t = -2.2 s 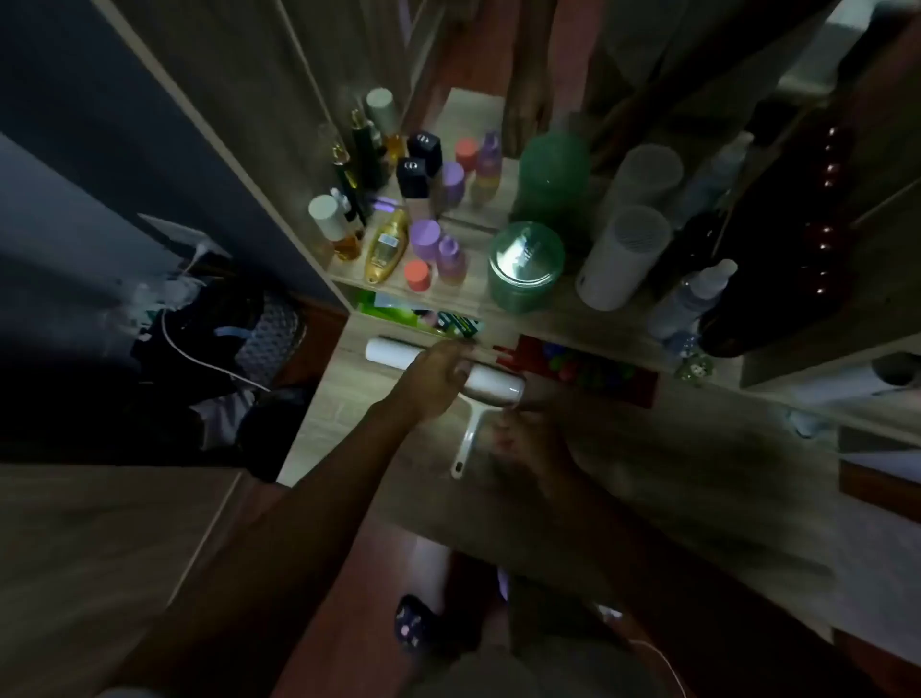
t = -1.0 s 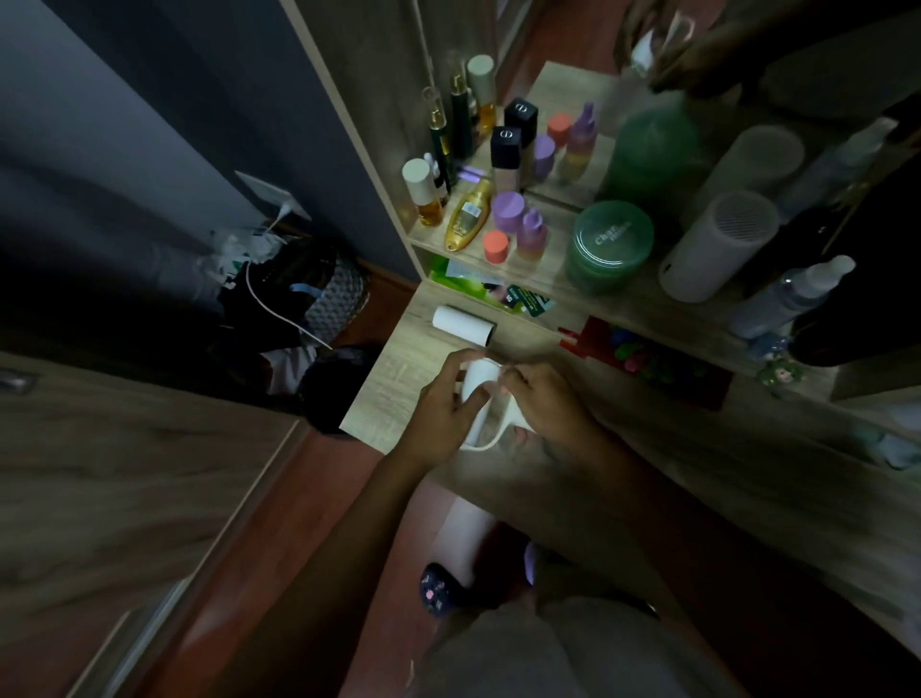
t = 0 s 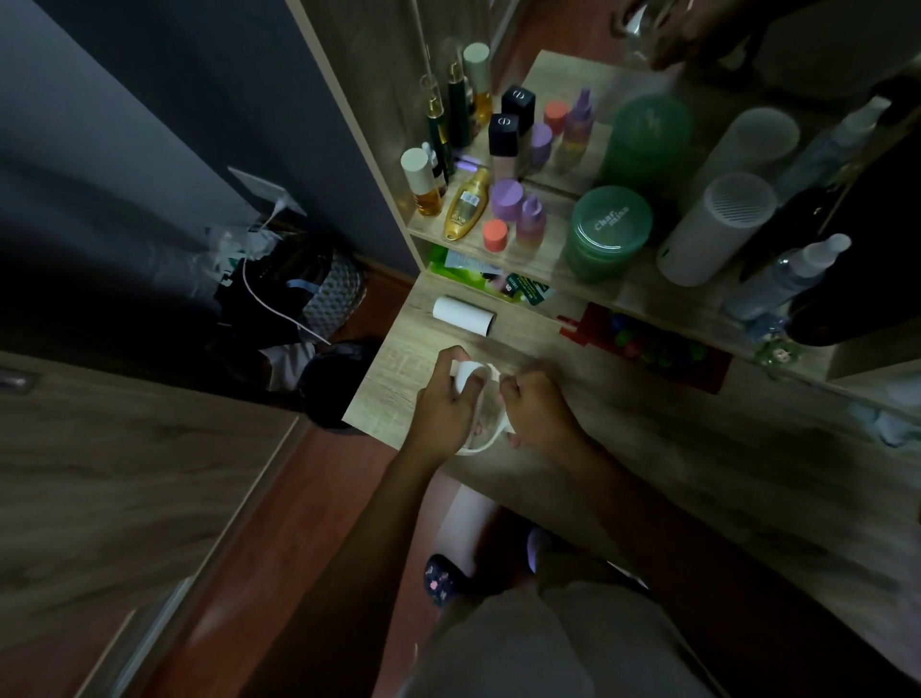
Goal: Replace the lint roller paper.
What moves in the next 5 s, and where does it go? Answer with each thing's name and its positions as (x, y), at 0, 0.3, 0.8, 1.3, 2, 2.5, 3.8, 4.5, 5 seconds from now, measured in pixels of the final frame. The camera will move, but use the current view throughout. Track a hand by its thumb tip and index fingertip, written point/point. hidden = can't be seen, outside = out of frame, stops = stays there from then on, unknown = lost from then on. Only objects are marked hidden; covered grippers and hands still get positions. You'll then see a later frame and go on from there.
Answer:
white lint roller handle: (509, 420) (512, 419) (527, 426) (550, 423) (577, 418) stops
thin white lint paper roll: (468, 394) (470, 390) (482, 393) (487, 377) (489, 380) (492, 385) (499, 402) stops
left hand: (483, 369)/(473, 359) (488, 362)/(475, 352) (497, 366)/(483, 355) (499, 344)/(483, 336) (500, 352)/(480, 346) (504, 354)/(480, 354) (509, 365)/(496, 378) stops
right hand: (493, 427)/(505, 362) (494, 419)/(509, 358) (512, 428)/(520, 365) (548, 387)/(546, 409) (570, 385)/(576, 396) (524, 347)/(517, 349) (515, 367)/(503, 373) (521, 366)/(503, 371) (518, 368)/(508, 378)

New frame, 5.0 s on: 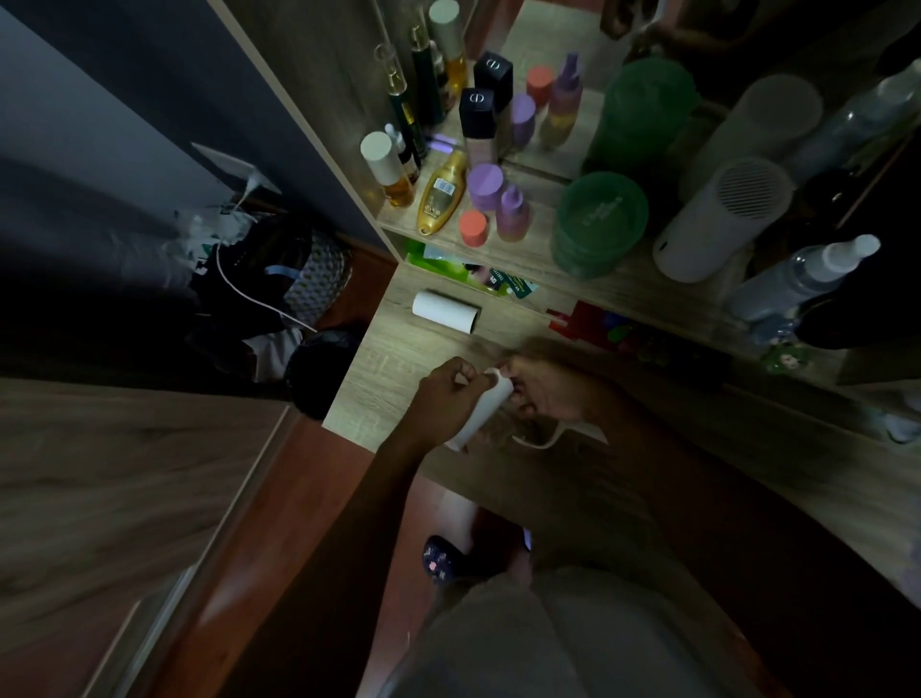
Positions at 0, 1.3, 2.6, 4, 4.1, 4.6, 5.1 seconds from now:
thin white lint paper roll: (481, 409) (451, 410) (424, 368) (428, 360) (424, 361) (424, 373) (411, 361)
round white end cap: (499, 374) (490, 349) stops
round white end cap: hidden hidden (452, 393) (457, 380) (461, 388) (514, 354) hidden
left hand: (492, 373)/(477, 385) (447, 373)/(451, 368) (398, 355)/(393, 361) (399, 346)/(396, 353) (396, 348)/(391, 356) (399, 363)/(379, 372) (375, 357)/(365, 363)
right hand: (502, 373)/(492, 385) (492, 350)/(495, 342) (452, 403)/(460, 391) (441, 394)/(460, 373) (443, 376)/(460, 376) (516, 360)/(521, 351) (493, 353)/(490, 352)

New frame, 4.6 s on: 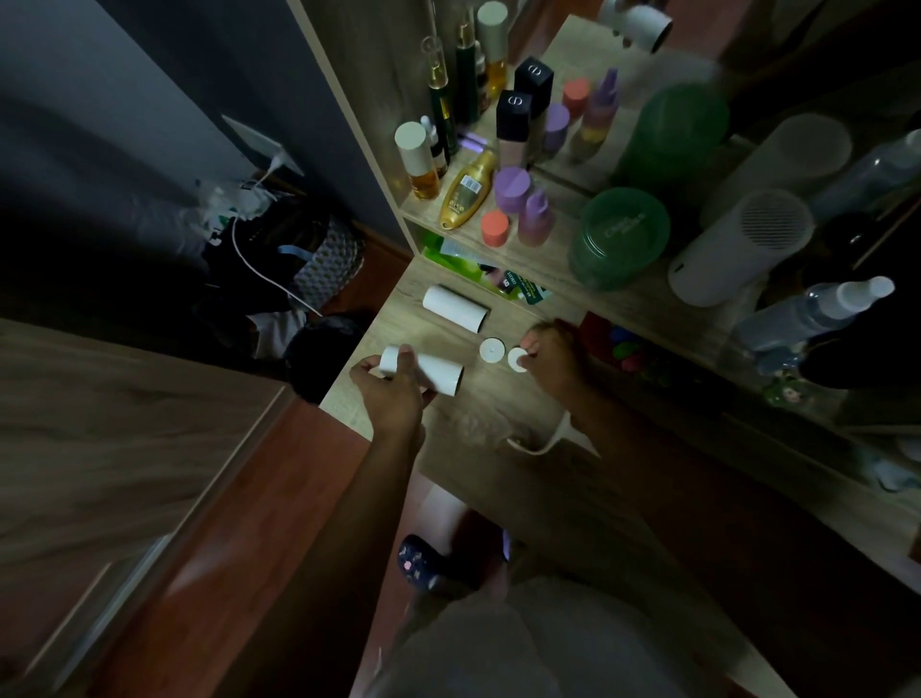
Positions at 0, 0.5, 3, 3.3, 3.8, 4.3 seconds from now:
thin white lint paper roll: (423, 370) (412, 356) (368, 371) (368, 371) (368, 371) hidden
thick white lint paper roll: (455, 308) (455, 308) (455, 308) (455, 308) (465, 314) (436, 345)
round white end cap: (518, 358) hidden hidden (462, 362) hidden hidden
left hand: (405, 351)/(385, 359) (383, 343)/(372, 348) (251, 375)/(250, 364) (272, 330)/(272, 308) (437, 337)/(454, 296) (427, 367)/(419, 338)
right hand: (519, 364)/(525, 356) (498, 353)/(495, 353) (283, 367)/(291, 352) (308, 324)/(311, 307) (478, 353)/(485, 337) (484, 368)/(487, 341)

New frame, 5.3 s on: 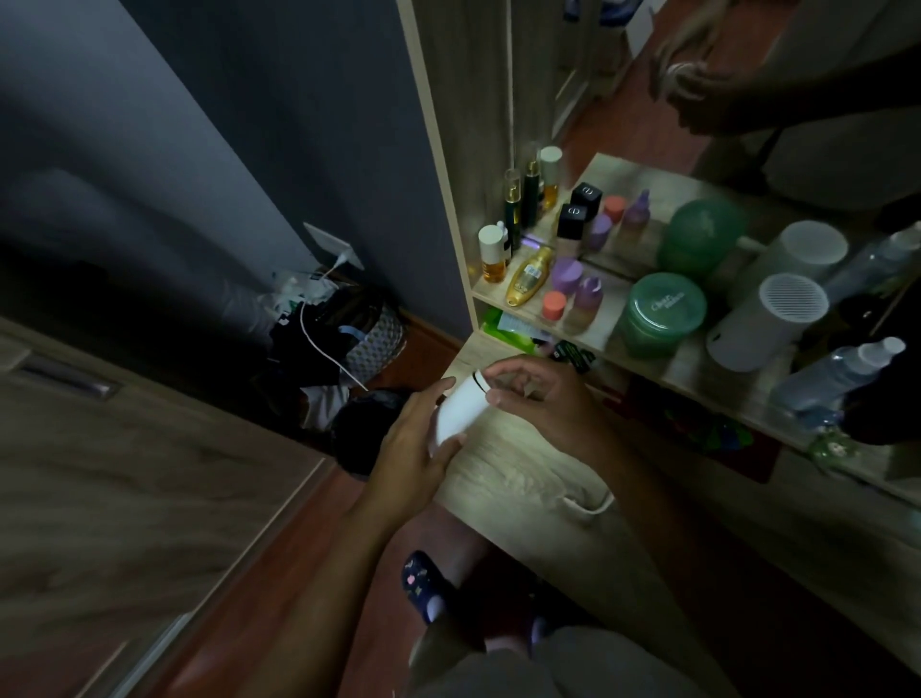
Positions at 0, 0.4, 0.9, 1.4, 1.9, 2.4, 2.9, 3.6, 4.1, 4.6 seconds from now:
thick white lint paper roll: (460, 409) (469, 408) (478, 409) (469, 401) (470, 404) (462, 395) (464, 389) (469, 388) (472, 386) (467, 381)
round white end cap: (482, 381) (489, 382) (486, 379) (451, 375) (451, 382) (441, 380) (440, 375) (447, 371) (452, 367) (445, 359)
round white end cap: hidden hidden hidden (570, 430) (562, 438) (524, 397) (504, 398) stops
left hand: (465, 430)/(452, 378) (480, 431)/(453, 359) (497, 427)/(476, 365) (485, 392)/(453, 380) (485, 391)/(460, 387) (475, 374)/(461, 386) (470, 371)/(470, 383) (472, 369)/(469, 379) (478, 372)/(477, 379) (474, 367)/(467, 369)
right hand: (488, 392)/(485, 372) (496, 399)/(494, 376) (530, 410)/(528, 391) (570, 432)/(577, 419) (558, 434)/(565, 431) (527, 402)/(531, 389) (508, 398)/(513, 388) (512, 398)/(516, 395) stops

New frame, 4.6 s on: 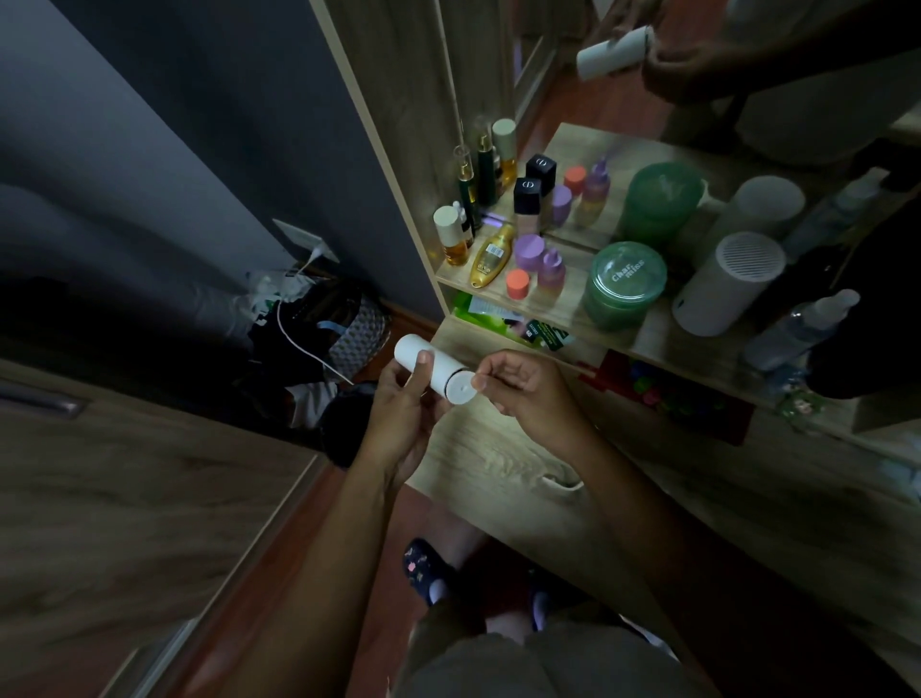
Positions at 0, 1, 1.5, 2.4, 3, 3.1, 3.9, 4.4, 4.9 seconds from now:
white lint roller handle: (573, 486) (573, 486) (602, 463) (505, 387) (490, 387) (492, 388) (499, 383) (495, 396) (485, 394)
thick white lint paper roll: (433, 368) (434, 373) (452, 379) (422, 378) (422, 381) (423, 382) (429, 378) (444, 395) (435, 390)
round white end cap: (462, 387) (460, 406) (477, 413) (449, 410) (446, 427) (448, 427) (451, 428) (463, 445) hidden
left hand: (432, 354)/(431, 356) (447, 372)/(417, 341) (466, 376)/(436, 347) (424, 370)/(415, 345) (421, 384)/(410, 345) (423, 385)/(411, 344) (430, 383)/(422, 336) (445, 396)/(440, 352) (443, 406)/(415, 322)
right hand: (474, 381)/(479, 381) (530, 412)/(537, 409) (590, 433)/(615, 440) (491, 346)/(525, 379) (475, 343)/(509, 378) (476, 344)/(513, 378) (483, 338)/(512, 377) (476, 345)/(501, 382) (474, 347)/(501, 378)

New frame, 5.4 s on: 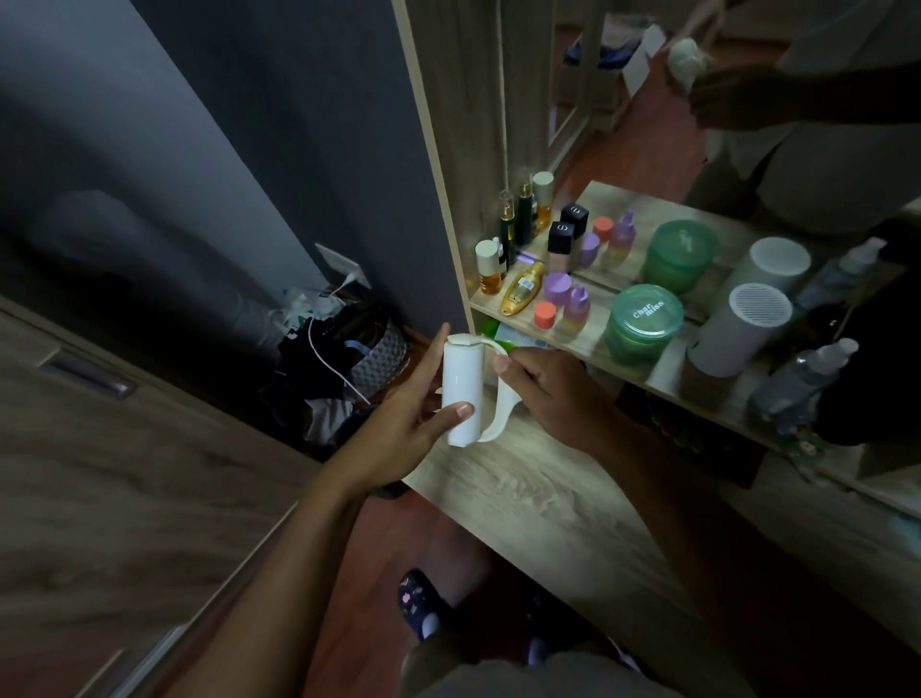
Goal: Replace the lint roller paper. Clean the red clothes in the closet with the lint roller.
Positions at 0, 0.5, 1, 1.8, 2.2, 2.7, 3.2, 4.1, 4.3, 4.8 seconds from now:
white lint roller handle: (509, 393) (378, 362) (87, 348) (67, 339) (67, 338) outside outside outside outside outside
thick white lint paper roll: (462, 391) (323, 366) (27, 356) (28, 335) (28, 337) outside outside outside outside outside
wooden sliding closet door: (122, 489) (122, 489) (122, 489) outside outside outside outside outside outside outside
left hand: (471, 403)/(447, 322) (324, 375)/(303, 317) (46, 367)/outside (48, 366)/(49, 389) (49, 370)/(39, 396) outside outside outside outside outside
right hand: (499, 357)/(521, 386) (357, 361)/(372, 362) (57, 355)/(88, 360) (53, 334)/(74, 350) (57, 331)/(71, 344) outside outside outside outside outside

